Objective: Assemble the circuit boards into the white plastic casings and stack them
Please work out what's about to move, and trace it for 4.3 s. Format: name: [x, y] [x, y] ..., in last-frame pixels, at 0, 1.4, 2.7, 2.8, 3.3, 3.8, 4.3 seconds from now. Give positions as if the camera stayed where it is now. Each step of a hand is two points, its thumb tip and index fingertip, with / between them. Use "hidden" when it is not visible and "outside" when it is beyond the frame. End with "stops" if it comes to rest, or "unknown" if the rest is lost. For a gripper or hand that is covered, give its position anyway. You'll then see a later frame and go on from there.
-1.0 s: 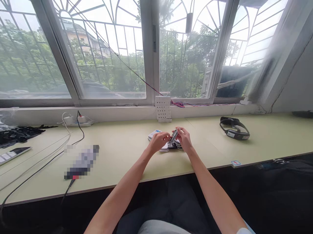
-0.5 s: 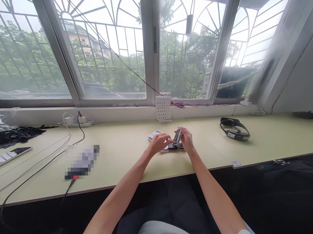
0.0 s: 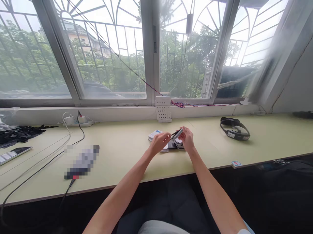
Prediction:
white casing with grey open back: [178, 135] [171, 138] [179, 133] [179, 133] [181, 135] stops
flat black battery-like board: [175, 133] [169, 136] [169, 134] [168, 136] [171, 143] stops
left hand: [170, 136]/[171, 138] [168, 136]/[170, 138] [166, 136]/[166, 141] [167, 138]/[166, 142] [173, 146]/[170, 147] [170, 139]/[169, 142] [158, 137]/[156, 134]
right hand: [183, 126]/[182, 129] [173, 133]/[174, 130] [180, 128]/[184, 128] [180, 128]/[184, 128] [177, 133]/[181, 131] [176, 135]/[179, 137] [178, 135]/[179, 139]

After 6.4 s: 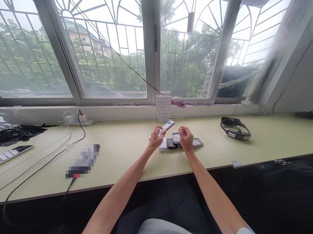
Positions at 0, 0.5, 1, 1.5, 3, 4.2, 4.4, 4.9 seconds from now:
white casing with grey open back: [166, 127] [177, 132] [178, 133] [177, 135] stops
flat black battery-like board: hidden hidden hidden hidden [177, 136] [174, 133] [173, 132] [170, 131]
left hand: [165, 131]/[163, 130] [173, 136]/[173, 136] [173, 136]/[176, 134] [168, 131]/[171, 135] [173, 138]/[173, 140] [170, 136]/[172, 135] [169, 136]/[172, 131] [167, 134]/[169, 131]

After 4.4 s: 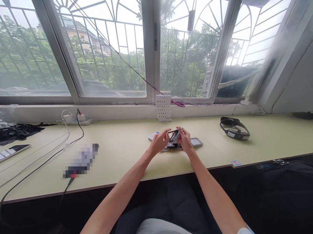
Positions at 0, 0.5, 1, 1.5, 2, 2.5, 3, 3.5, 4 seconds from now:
white casing with grey open back: [153, 136] hidden hidden hidden hidden [158, 135] [154, 135] [151, 134] [156, 126]
flat black battery-like board: [173, 131] [169, 131] [167, 136] [170, 139] stops
left hand: [168, 135]/[172, 131] [167, 133]/[168, 131] [163, 135]/[166, 135] [165, 138]/[167, 139] [159, 133]/[161, 133] [153, 139]/[154, 139] [155, 138]/[153, 141] [151, 139]/[150, 137] [156, 130]/[155, 126]
right hand: [179, 127]/[176, 128] [179, 127]/[177, 128] [186, 129]/[184, 128] [181, 133]/[183, 129] [180, 133]/[180, 133] [181, 130]/[180, 133] stops

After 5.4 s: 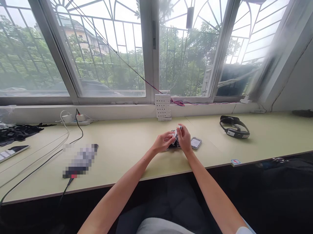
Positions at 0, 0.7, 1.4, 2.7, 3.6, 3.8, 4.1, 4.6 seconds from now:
white plastic back cover: hidden hidden [172, 132] [161, 137] [161, 136] [162, 136] [162, 136] hidden
left hand: [175, 138]/[176, 133] [174, 137]/[176, 132] [170, 134]/[174, 133] [157, 134]/[159, 133] [158, 138]/[158, 136] [160, 139]/[159, 137] [161, 139]/[161, 139] [174, 138]/[174, 138]

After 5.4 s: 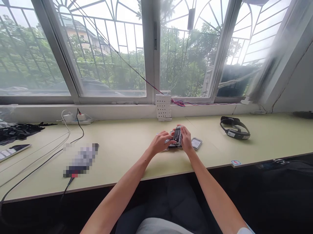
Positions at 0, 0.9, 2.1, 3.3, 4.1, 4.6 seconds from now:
flat black battery-like board: [177, 135] [178, 135] [170, 131] [149, 133] [149, 133] [165, 137]
left hand: [175, 142]/[173, 141] [174, 141]/[175, 141] [168, 133]/[170, 131] [149, 132]/[150, 131] [150, 135]/[150, 131] [166, 133]/[165, 132]
right hand: [182, 126]/[178, 126] [183, 125]/[179, 126] [175, 131]/[175, 127] [184, 128]/[182, 125] stops

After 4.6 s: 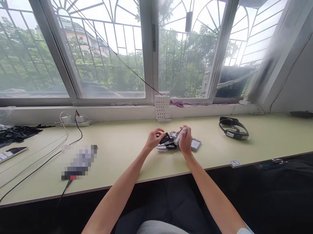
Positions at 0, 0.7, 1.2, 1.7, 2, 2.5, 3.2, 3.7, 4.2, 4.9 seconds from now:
white casing with grey open back: [180, 136] [179, 136] [179, 137] [180, 137] [190, 135] [194, 141] stops
flat black battery-like board: [165, 138] [168, 141] [168, 142] [168, 142] [170, 142] [172, 143] stops
left hand: [166, 134]/[164, 133] [165, 136]/[165, 139] [172, 144]/[169, 143] [172, 144]/[169, 144] [174, 144]/[170, 145] [177, 147]/[172, 144] [177, 147]/[172, 143] [176, 147]/[173, 143] [176, 147]/[175, 142] [177, 147]/[175, 141]
right hand: [184, 129]/[182, 126] [183, 129]/[181, 127] [183, 129]/[181, 127] [183, 131]/[183, 127] [195, 131]/[196, 127] [194, 136]/[194, 135] [184, 134]/[184, 132] [178, 142]/[179, 136] stops

